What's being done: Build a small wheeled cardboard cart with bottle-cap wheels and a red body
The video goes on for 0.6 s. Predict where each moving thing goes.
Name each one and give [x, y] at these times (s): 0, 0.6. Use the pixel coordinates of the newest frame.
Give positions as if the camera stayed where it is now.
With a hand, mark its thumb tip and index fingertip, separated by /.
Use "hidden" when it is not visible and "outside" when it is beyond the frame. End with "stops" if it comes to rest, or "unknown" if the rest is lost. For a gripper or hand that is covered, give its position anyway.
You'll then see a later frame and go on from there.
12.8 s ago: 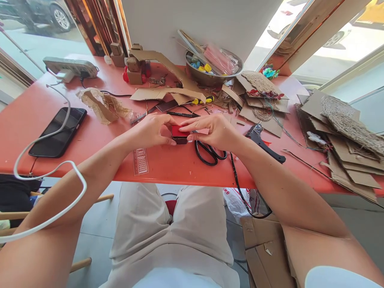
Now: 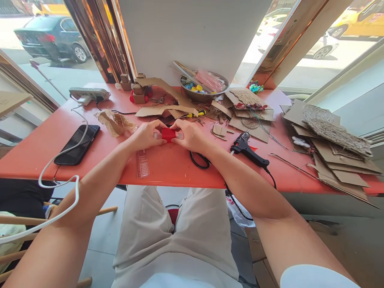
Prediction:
right hand: [170, 139]/[168, 133] [179, 125]/[176, 123]

